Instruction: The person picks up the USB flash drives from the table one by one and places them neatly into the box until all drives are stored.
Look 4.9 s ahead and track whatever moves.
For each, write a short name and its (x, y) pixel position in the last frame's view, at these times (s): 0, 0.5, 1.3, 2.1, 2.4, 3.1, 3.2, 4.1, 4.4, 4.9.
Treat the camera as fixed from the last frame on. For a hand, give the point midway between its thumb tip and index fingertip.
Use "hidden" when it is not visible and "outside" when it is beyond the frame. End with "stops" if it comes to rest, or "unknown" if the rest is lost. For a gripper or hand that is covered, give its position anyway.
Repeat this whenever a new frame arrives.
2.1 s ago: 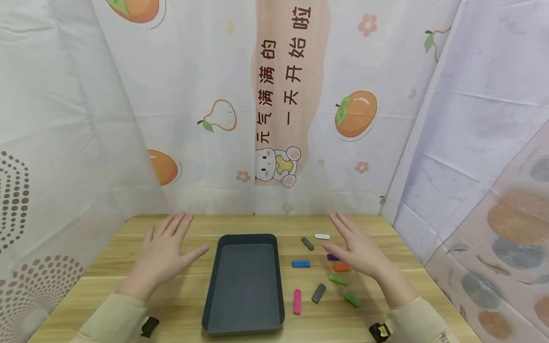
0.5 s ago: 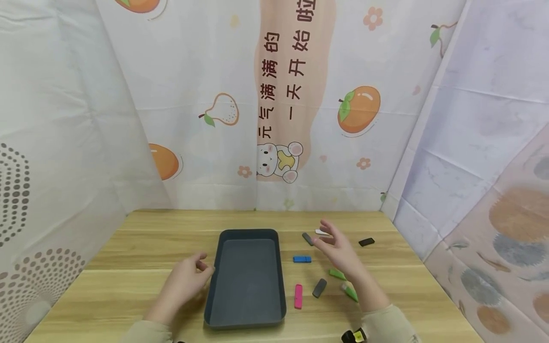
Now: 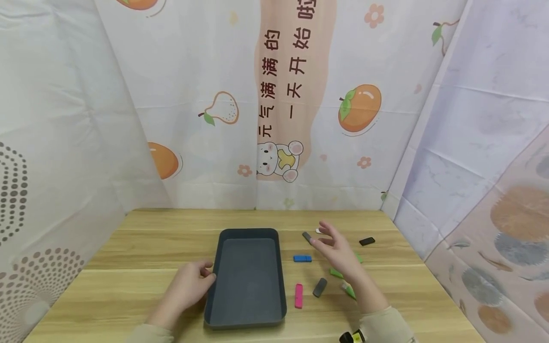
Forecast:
blue USB flash drive: (302, 258) (302, 258) (302, 258) (302, 258) (302, 258) (299, 258) (299, 258) (302, 248) (304, 238) (300, 225)
right hand: (314, 232) (312, 232) (308, 240) (305, 258) (302, 258) (301, 262) (301, 263) (305, 252) (307, 244) (302, 231)

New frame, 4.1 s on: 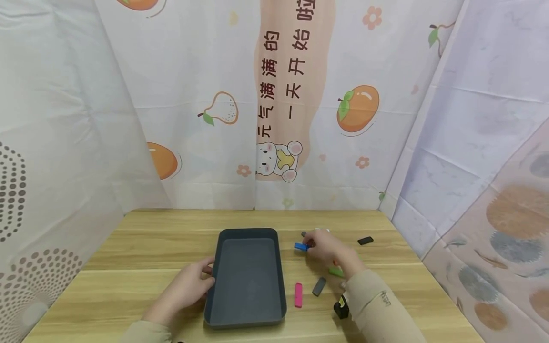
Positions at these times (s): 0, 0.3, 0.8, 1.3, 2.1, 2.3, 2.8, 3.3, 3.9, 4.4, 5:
blue USB flash drive: (302, 247) (304, 238) (300, 224) (288, 217) (261, 220) (257, 223) (244, 230) (239, 240) stops
right hand: (304, 252) (306, 243) (302, 230) (289, 221) (262, 225) (258, 226) (245, 233) (242, 242) (242, 245) stops

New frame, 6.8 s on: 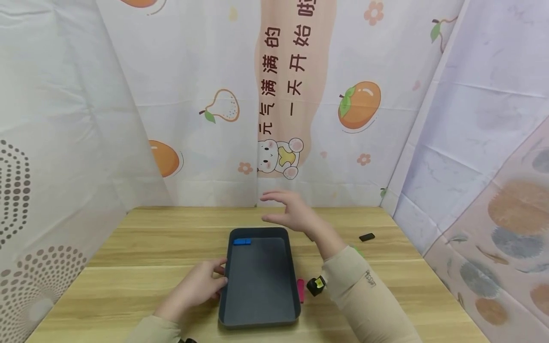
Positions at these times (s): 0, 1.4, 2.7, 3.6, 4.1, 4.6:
right hand: (259, 211) (306, 207) (310, 223) (310, 232) (308, 237) (308, 238)

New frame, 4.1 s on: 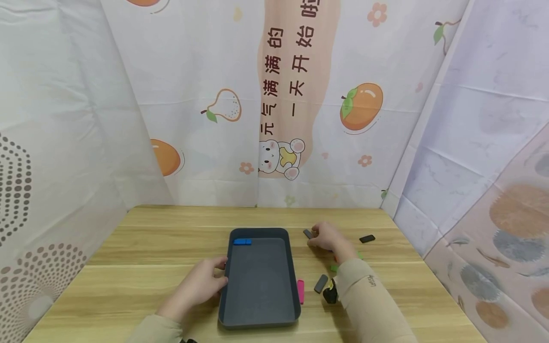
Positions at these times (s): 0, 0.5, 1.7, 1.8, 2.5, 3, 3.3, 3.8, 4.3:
gray USB flash drive: (309, 234) (309, 234) (309, 234) (308, 234) (315, 231) (319, 220) (322, 215) (317, 206) (305, 206)
right hand: (309, 238) (308, 238) (310, 241) (311, 241) (318, 236) (321, 227) (324, 221) (319, 212) (307, 211)

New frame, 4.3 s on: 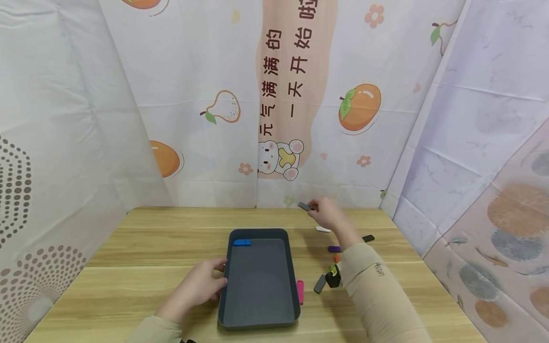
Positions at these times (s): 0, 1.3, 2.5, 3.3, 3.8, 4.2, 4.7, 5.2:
gray USB flash drive: (305, 207) (267, 216) (241, 239) (238, 248) stops
right hand: (307, 212) (268, 221) (244, 242) (241, 250) stops

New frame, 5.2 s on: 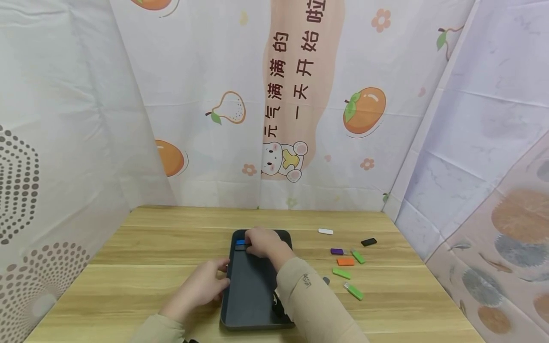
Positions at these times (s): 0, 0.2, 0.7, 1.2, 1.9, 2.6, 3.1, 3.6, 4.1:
right hand: (245, 250) (242, 247) (244, 238) (254, 226) (282, 210) (312, 211) (323, 218) (325, 229) (327, 235)

